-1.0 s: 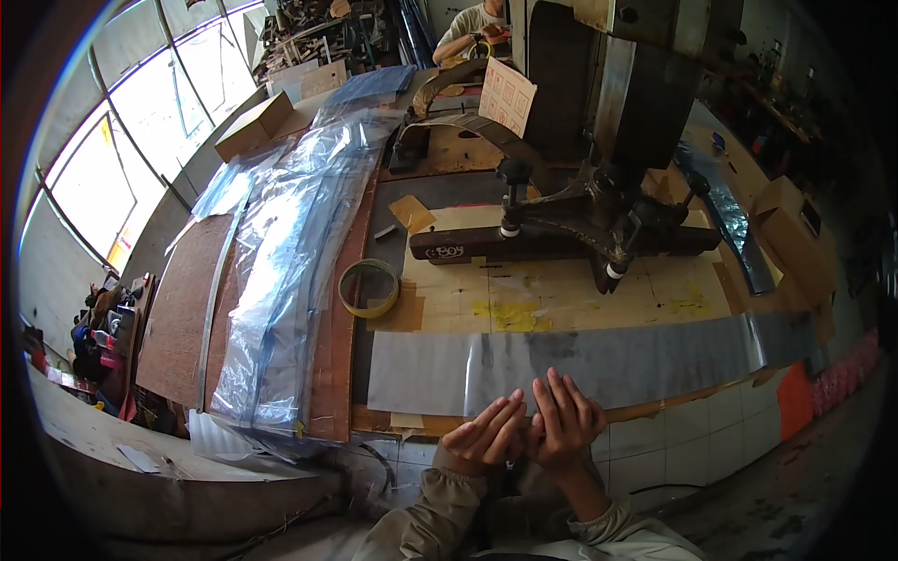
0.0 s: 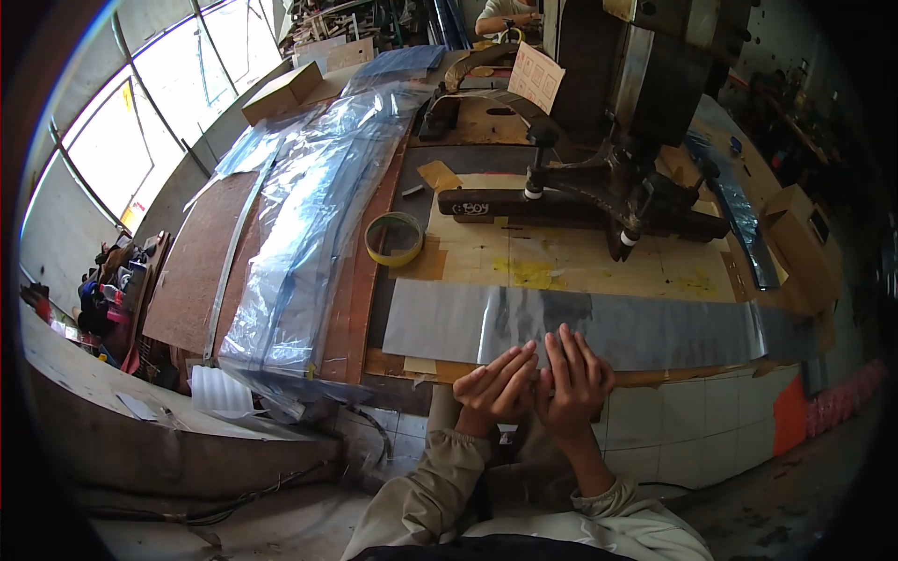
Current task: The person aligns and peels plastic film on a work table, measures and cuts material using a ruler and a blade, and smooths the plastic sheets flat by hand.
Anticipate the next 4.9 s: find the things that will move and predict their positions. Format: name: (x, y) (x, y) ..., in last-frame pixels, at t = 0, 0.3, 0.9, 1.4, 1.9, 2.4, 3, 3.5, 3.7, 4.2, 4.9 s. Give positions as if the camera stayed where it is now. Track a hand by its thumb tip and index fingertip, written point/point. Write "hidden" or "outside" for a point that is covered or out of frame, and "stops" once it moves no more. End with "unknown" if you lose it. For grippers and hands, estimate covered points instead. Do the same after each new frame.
clear plastic film strip: hidden hidden (548, 336) (558, 319) (561, 287) (560, 274) (553, 354) (524, 458) (562, 431) (570, 413) (582, 311)
left hand: (521, 373)/(531, 359) (510, 381)/(521, 367) (509, 381)/(508, 363) (503, 378)/(523, 360) (505, 377)/(523, 354) (503, 376)/(523, 355) (505, 380)/(521, 356) (515, 401)/(528, 387) (524, 422)/(522, 380) (538, 390)/(529, 325) (549, 328)/(536, 250)
right hand: (544, 371)/(551, 338) (529, 388)/(543, 347) (567, 358)/(570, 336) (595, 334)/(595, 312) (615, 314)/(613, 296) (604, 322)/(604, 300) (583, 405)/(587, 379) (516, 526)/(513, 498) (582, 426)/(582, 415) (621, 365)/(602, 359) (651, 292)/(639, 262)

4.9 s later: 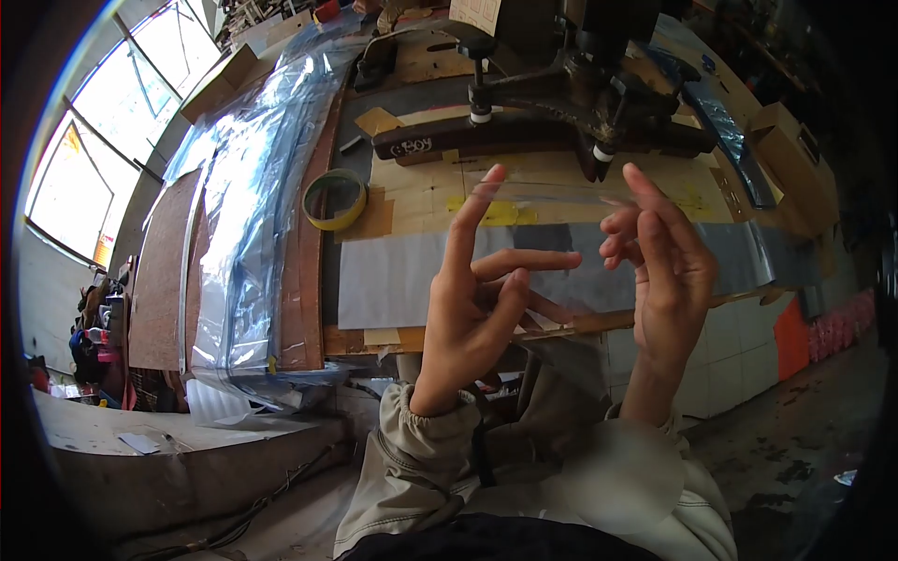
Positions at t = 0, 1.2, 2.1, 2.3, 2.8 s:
clear plastic film strip: (554, 245) (548, 61) (539, 166) (517, 239) (516, 249)
left hand: (515, 273)/(481, 175) (465, 93)/(508, 95) (447, 182)/(478, 182) (463, 235)/(481, 234) (475, 255)/(485, 260)
right hand: (643, 211)/(622, 174) (651, 123)/(627, 72) (634, 163)/(608, 129) (566, 236)/(556, 203) (557, 257)/(562, 212)

